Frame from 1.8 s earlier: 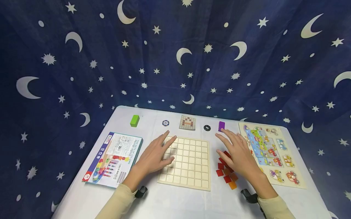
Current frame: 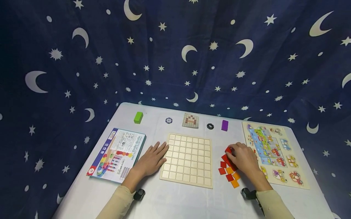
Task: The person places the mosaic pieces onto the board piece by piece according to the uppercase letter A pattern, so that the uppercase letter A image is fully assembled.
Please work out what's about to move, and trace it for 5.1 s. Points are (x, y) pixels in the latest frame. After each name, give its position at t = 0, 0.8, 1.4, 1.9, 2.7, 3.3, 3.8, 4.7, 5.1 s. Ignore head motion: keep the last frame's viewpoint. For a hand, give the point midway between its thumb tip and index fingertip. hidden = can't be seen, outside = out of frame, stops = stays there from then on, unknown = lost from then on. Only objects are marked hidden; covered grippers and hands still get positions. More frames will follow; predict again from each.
red square mosaic tile: (228, 150) (206, 139) (191, 138) stops
red square mosaic tile: (224, 158) (224, 158) (224, 158) (224, 158) (224, 158) (224, 158) (226, 156) (218, 149) (201, 143)
right hand: (230, 151) (207, 141) (191, 139) (190, 140) (196, 141) (225, 155) (226, 158) (218, 151) (201, 144)

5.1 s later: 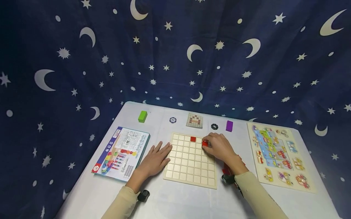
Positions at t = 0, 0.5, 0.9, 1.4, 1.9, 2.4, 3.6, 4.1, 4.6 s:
red square mosaic tile: hidden hidden hidden hidden (238, 157) (239, 157) (211, 149) (205, 151) (205, 152)
right hand: (205, 145) (198, 146) (199, 147) (212, 148) (237, 156) (240, 159) (211, 150) (205, 153) (205, 153)

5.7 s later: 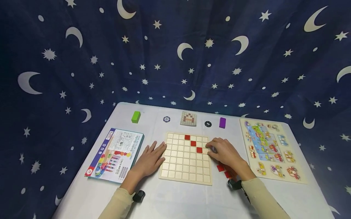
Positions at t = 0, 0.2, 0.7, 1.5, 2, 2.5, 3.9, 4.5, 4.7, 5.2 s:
red square mosaic tile: hidden hidden (236, 160) (239, 162) (233, 156) (212, 151) (199, 156) stops
right hand: (209, 151) (216, 154) (233, 161) (239, 163) (233, 158) (212, 153) (198, 157) (202, 156) (205, 156) (224, 160)

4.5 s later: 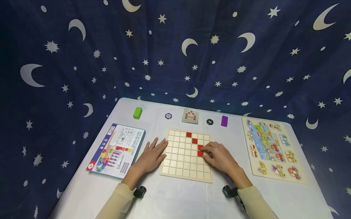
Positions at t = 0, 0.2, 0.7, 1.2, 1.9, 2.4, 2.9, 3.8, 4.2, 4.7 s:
red square mosaic tile: (233, 162) (233, 162) (233, 162) (234, 162) (236, 161) (236, 160) (230, 157) (200, 159) stops
right hand: (203, 154) (206, 154) (226, 158) (237, 163) (238, 163) (238, 163) (232, 159) (202, 160) stops

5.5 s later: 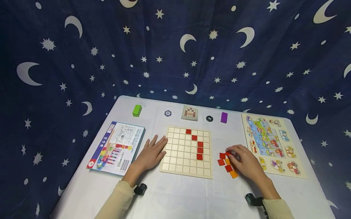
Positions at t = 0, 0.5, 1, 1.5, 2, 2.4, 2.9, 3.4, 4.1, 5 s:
red square mosaic tile: (228, 154) (228, 154) (229, 156) (227, 152) (201, 143) (187, 138) (182, 136) stops
right hand: (229, 154) (231, 154) (231, 157) (229, 154) (204, 144) (189, 138) (183, 135) (184, 137) (184, 137) (220, 151)

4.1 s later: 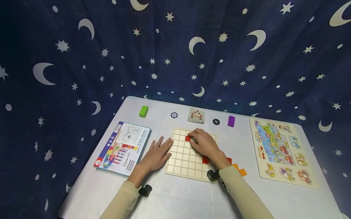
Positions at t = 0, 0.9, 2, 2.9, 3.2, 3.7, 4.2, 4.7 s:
red square mosaic tile: (229, 160) (229, 160) (228, 159) (225, 155) (213, 150) (188, 143) (181, 143) (181, 143)
right hand: (190, 139) (227, 155) (230, 160) (226, 157) (214, 151) (189, 144) (182, 143) (182, 144)

